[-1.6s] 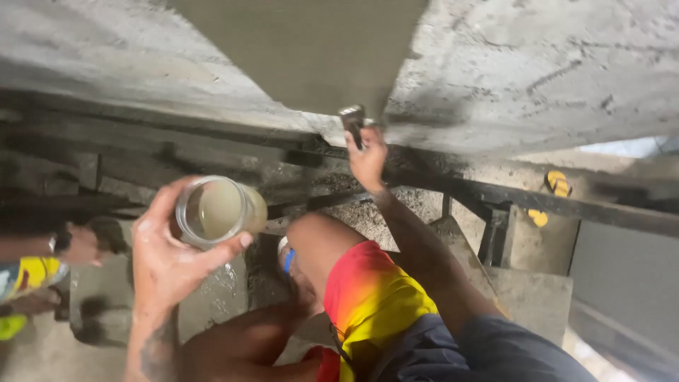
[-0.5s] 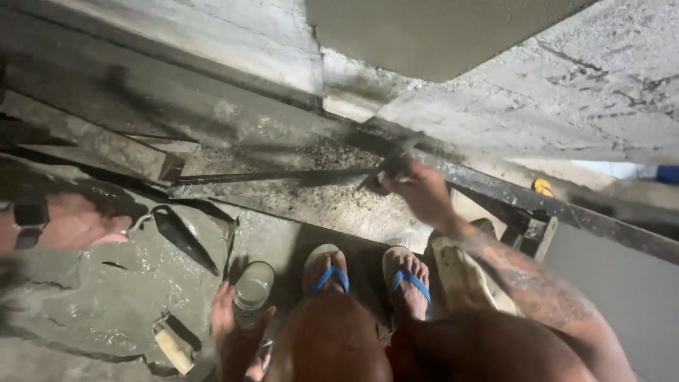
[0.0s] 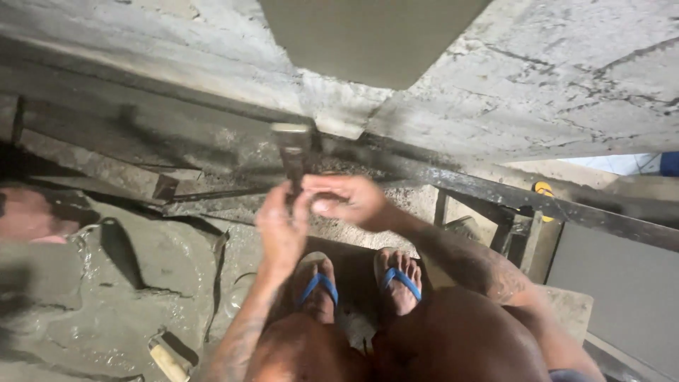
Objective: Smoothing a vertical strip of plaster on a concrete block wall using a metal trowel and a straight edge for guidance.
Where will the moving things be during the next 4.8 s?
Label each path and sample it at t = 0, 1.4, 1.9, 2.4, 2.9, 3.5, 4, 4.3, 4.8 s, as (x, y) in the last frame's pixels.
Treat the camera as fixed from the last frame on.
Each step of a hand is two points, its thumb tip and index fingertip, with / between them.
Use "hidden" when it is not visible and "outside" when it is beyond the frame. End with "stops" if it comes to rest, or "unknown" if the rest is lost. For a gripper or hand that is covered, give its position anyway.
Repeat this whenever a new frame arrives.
narrow dark wooden plastering float: (294, 159) (398, 74) (400, 59) (432, 33) (432, 9) (413, 19) (402, 29) (403, 37) (338, 82)
thin guide string: hidden (497, 51) (493, 49) (494, 31) (496, 21) (493, 39) (493, 43) (487, 40) hidden
left hand: (313, 192)/(298, 183) (413, 106)/(404, 93) (403, 101)/(392, 81) (427, 92)/(423, 71) (430, 77)/(422, 56) (424, 76)/(409, 55) (416, 90)/(406, 72) (407, 91)/(395, 70) (360, 122)/(343, 122)
right hand: (320, 210)/(308, 180) (435, 129)/(423, 114) (431, 131)/(421, 115) (427, 129)/(419, 113) (422, 132)/(417, 113) (419, 132)/(416, 115) (420, 133)/(416, 114) (420, 131)/(414, 111) (419, 169)/(415, 153)

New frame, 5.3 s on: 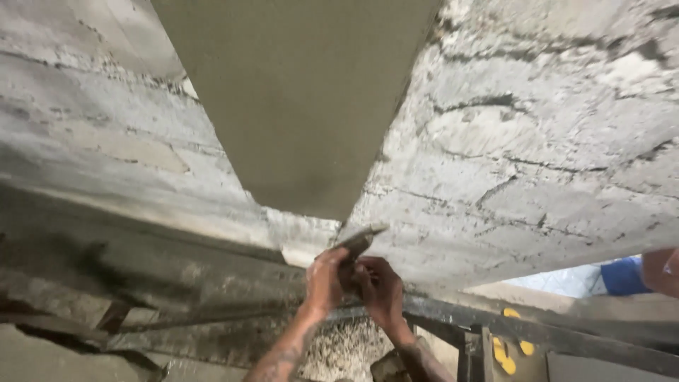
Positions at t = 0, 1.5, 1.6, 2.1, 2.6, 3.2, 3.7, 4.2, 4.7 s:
narrow dark wooden plastering float: (354, 249) (415, 283) (416, 284) (371, 227) (355, 215) (361, 206) (371, 190) (377, 177) (392, 148)
thin guide string: hidden hidden (393, 161) hidden hidden (388, 167) (377, 180) (367, 192) (377, 175)
left hand: (339, 262)/(346, 251) (349, 245)/(342, 238) (350, 244)/(346, 237) (341, 247)/(343, 245) (333, 250)/(334, 247) stops
right hand: (361, 266)/(357, 263) (417, 287)/(406, 293) (417, 287)/(406, 293) (368, 233)/(362, 226) (354, 203)/(351, 202) (371, 202)/(366, 197) (371, 184)/(367, 177) (381, 170)/(372, 162) (401, 154)/(393, 135)

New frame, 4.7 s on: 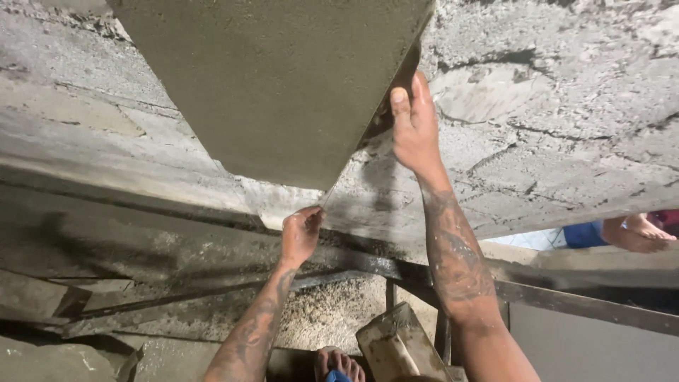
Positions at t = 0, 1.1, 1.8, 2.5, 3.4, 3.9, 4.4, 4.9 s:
narrow dark wooden plastering float: (393, 93) outside outside (482, 147) (408, 163) (391, 176) (309, 116) (387, 54)
thin guide string: (369, 127) hidden hidden hidden (470, 98) (481, 81) (462, 96) (474, 90)
left hand: (323, 215)/(324, 210) (319, 213)/(324, 221) (323, 212)/(324, 210) (371, 210)/(372, 207) (380, 194)/(389, 179) (378, 211)/(377, 191) (329, 153)/(310, 145) (382, 101)/(364, 99)
right hand: (403, 100)/(394, 78) outside outside (470, 184)/(512, 172) (382, 211)/(376, 203) (366, 228)/(385, 209) stops

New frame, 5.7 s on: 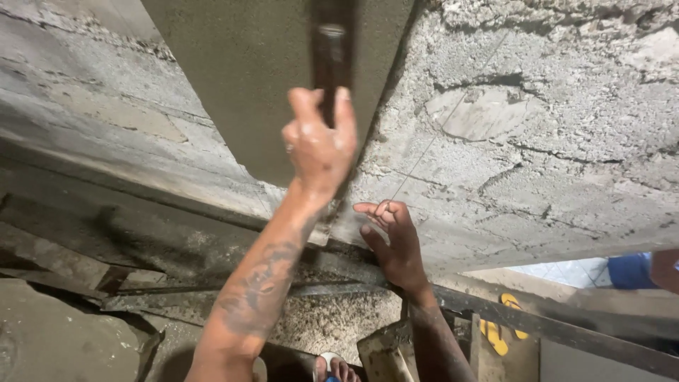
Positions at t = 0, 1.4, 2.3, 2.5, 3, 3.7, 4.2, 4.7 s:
narrow dark wooden plastering float: (333, 48) outside outside outside outside outside (373, 25) (324, 44)
thin guide string: (448, 117) (451, 80) (461, 24) (459, 22) (451, 26) (450, 37) (426, 65) (427, 52)
left hand: (349, 96)/(330, 96) outside outside outside outside (396, 26)/(384, 30) (385, 79)/(360, 75) (325, 90)/(307, 87)
right hand: (362, 225)/(376, 216) (366, 222)/(374, 211) (364, 207)/(373, 197) (362, 206)/(372, 196) (366, 193)/(369, 192) (364, 188)/(368, 179) (364, 193)/(366, 180) (356, 190)/(360, 177)

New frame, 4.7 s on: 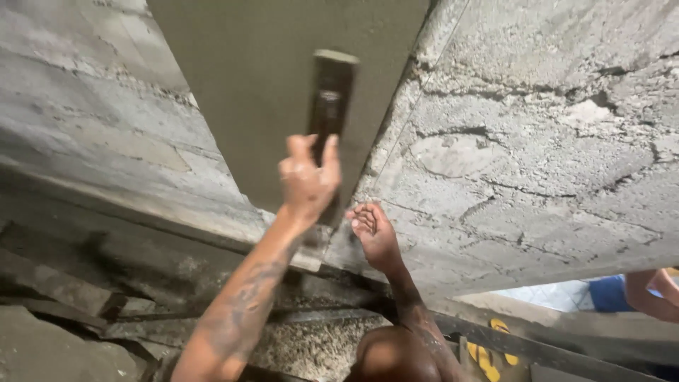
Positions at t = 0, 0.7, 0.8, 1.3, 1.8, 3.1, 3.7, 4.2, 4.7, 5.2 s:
narrow dark wooden plastering float: (330, 106) (258, 125) (300, 129) (442, 159) (438, 169) (427, 73) (447, 27) outside outside outside
thin guide string: (414, 106) (412, 115) (434, 110) (619, 70) (647, 36) (422, 20) (430, 9) (433, 6) outside outside
left hand: (330, 142)/(315, 139) (259, 176)/(228, 166) (293, 190)/(283, 193) (412, 191)/(402, 218) (420, 194)/(405, 206) (335, 206)/(322, 209) (330, 205)/(317, 216) (333, 203)/(320, 214) (340, 205)/(328, 214) (344, 209)/(330, 216)
right hand: (353, 222)/(356, 210) (334, 240)/(343, 212) (352, 229)/(375, 199) (404, 248)/(403, 235) (424, 185)/(423, 204) (427, 67)/(429, 49) outside outside outside outside

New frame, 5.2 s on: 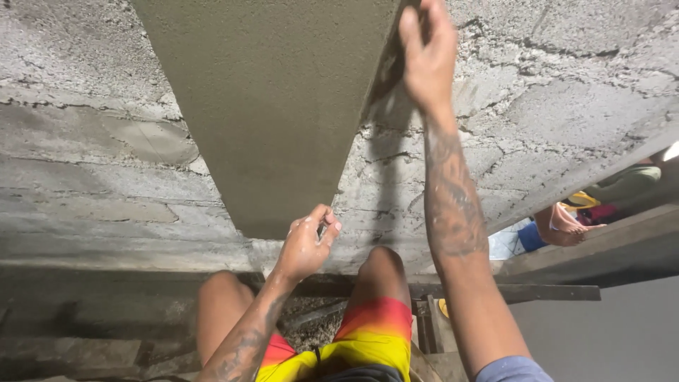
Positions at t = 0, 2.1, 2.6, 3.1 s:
narrow dark wooden plastering float: (392, 55) hidden (497, 128) (315, 248)
thin guide string: (367, 95) hidden hidden outside
left hand: (336, 222)/(328, 228) (360, 194)/(342, 166) (314, 279)/(309, 264) (315, 304)/(303, 271)

